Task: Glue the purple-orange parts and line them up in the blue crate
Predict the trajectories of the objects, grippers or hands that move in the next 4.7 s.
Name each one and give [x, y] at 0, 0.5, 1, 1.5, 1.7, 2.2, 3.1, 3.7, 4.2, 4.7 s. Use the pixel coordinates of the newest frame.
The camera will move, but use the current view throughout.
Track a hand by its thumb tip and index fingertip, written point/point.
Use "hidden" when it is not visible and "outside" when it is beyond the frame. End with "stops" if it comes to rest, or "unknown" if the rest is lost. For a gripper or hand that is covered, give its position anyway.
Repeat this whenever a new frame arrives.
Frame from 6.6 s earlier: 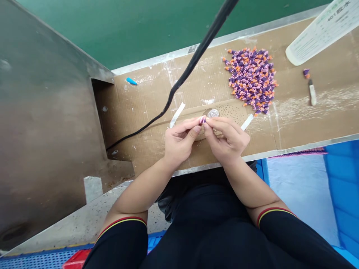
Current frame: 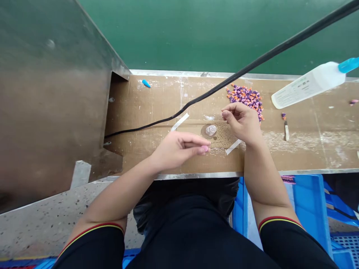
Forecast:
small purple-orange part: [223, 114] [214, 124] [212, 127] [210, 129] [209, 130] [202, 134] [206, 134] [206, 134] [206, 134] [209, 134]
small pink part: [205, 149] [198, 127] [195, 127] [195, 125] [194, 125] [198, 129] [202, 130] [204, 131] [205, 133] [207, 134]
left hand: [209, 151]/[209, 147] [203, 128]/[202, 124] [198, 127]/[202, 121] [198, 124]/[197, 125] [197, 123]/[197, 124] [201, 126]/[200, 126] [203, 130]/[200, 130] [205, 132]/[203, 131] [206, 135]/[206, 134] [209, 137]/[210, 134]
right hand: [222, 112]/[221, 114] [218, 125]/[214, 127] [214, 128]/[210, 129] [211, 129]/[210, 132] [212, 128]/[211, 131] [206, 137]/[202, 137] [205, 137]/[205, 135] [206, 136]/[203, 134] [206, 136]/[204, 135] [209, 136]/[207, 136]

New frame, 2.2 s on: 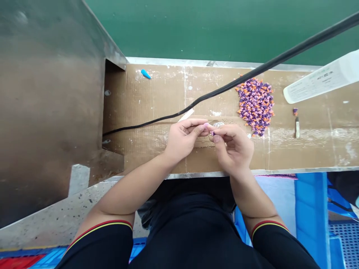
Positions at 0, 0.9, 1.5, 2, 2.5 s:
small pink part: [206, 127] [213, 128] [215, 130] [215, 131] [218, 132]
left hand: [212, 124]/[208, 123] [215, 129]/[210, 128] [216, 131]/[213, 130] [218, 134]/[216, 133] [220, 137]/[222, 133]

